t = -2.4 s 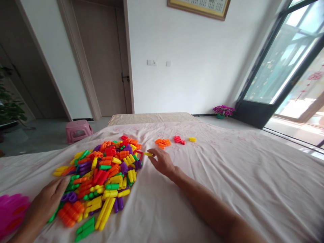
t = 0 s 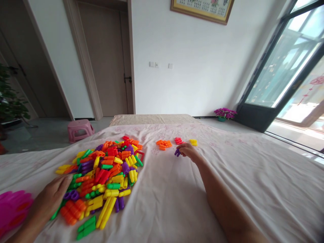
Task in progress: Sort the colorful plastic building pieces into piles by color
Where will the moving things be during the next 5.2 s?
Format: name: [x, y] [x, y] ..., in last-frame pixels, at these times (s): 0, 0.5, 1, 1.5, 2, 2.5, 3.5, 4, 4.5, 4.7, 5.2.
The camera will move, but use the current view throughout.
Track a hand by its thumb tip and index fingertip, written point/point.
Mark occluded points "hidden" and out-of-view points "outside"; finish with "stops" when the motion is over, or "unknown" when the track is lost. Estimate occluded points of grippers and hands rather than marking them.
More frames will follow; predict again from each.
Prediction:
purple double-tube piece: [178, 152] [180, 153] [184, 154] stops
yellow double-tube piece: [133, 176] [133, 176] [133, 176] [154, 150] [173, 147] [193, 144] stops
green single-tube piece: [139, 161] [139, 161] [139, 161] [139, 161] [139, 161] [139, 161] [149, 157] [167, 163] stops
right hand: [179, 151]/[175, 150] [177, 151]/[171, 150] [134, 180]/[132, 169] [155, 153]/[156, 149] unknown

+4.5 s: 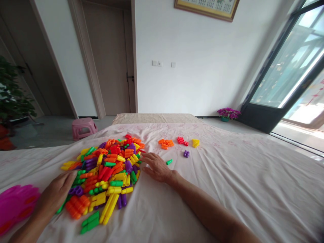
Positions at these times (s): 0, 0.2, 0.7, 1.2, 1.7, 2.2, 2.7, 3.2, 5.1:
green double-tube piece: hidden hidden hidden [156, 151] [162, 154] stops
orange tube piece: hidden hidden hidden hidden hidden hidden [146, 157] [168, 140] [168, 142]
right hand: [143, 169]/[138, 161] [141, 169]/[137, 160] [140, 168]/[137, 164] [160, 149]/[158, 156] [166, 152]/[165, 158] [140, 165]/[135, 158] [149, 157]/[146, 155] [171, 143]/[172, 138] unknown

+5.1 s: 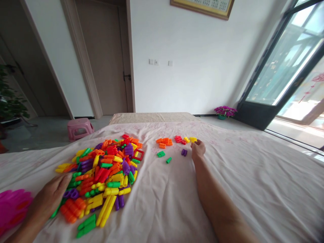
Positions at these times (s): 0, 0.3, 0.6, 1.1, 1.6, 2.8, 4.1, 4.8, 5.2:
purple multi-tube piece: [126, 167] [126, 167] [126, 167] [126, 167] [126, 167] hidden [182, 153] stops
purple double-tube piece: hidden hidden hidden hidden hidden hidden [127, 170] [118, 179] [115, 185]

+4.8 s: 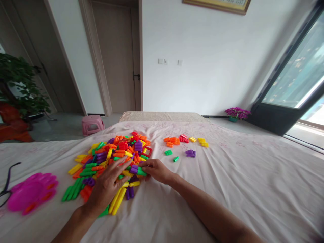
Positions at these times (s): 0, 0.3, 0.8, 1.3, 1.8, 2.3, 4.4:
green double-tube piece: [142, 172] [142, 172] [171, 143] [174, 151] [171, 151] stops
purple double-tube piece: [134, 169] [134, 173] [144, 181] stops
yellow tube piece: hidden hidden [145, 169] [145, 169] [145, 169] [145, 169] [200, 146]
left hand: [127, 175]/[131, 162] [130, 175]/[134, 169] [120, 170]/[124, 160] [76, 164]/[76, 164] [79, 166]/[80, 165] unknown
right hand: [140, 169]/[137, 168] [141, 169]/[137, 169] [171, 141]/[170, 141] [176, 151]/[176, 152] [173, 149]/[172, 152] [144, 177]/[141, 166] [149, 166]/[148, 165]

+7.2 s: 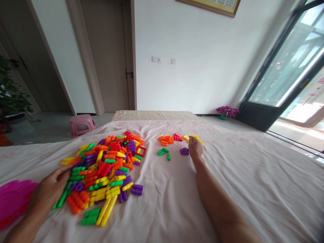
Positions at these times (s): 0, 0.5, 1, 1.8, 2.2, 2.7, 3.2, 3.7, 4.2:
purple double-tube piece: [137, 190] [136, 190] [153, 163] [180, 155] stops
green single-tube piece: [138, 157] [138, 157] [138, 157] [138, 157] [138, 157] [137, 158] [141, 153] [168, 150] hidden
right hand: [191, 139]/[189, 137] [139, 189]/[138, 182] [155, 167]/[154, 163] [160, 156]/[155, 156] [144, 163]/[139, 160] [142, 160]/[141, 159] [145, 155]/[144, 154] [167, 150]/[165, 151] [149, 160]/[145, 160]

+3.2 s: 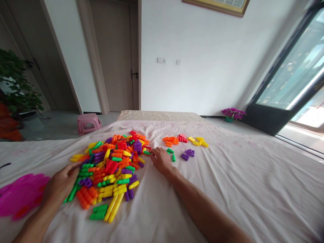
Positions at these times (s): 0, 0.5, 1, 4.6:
green single-tube piece: [147, 153] [173, 151] hidden [172, 159]
right hand: [151, 155]/[150, 154] [172, 151]/[170, 152] [154, 160]/[150, 160] [200, 142]/[195, 139]

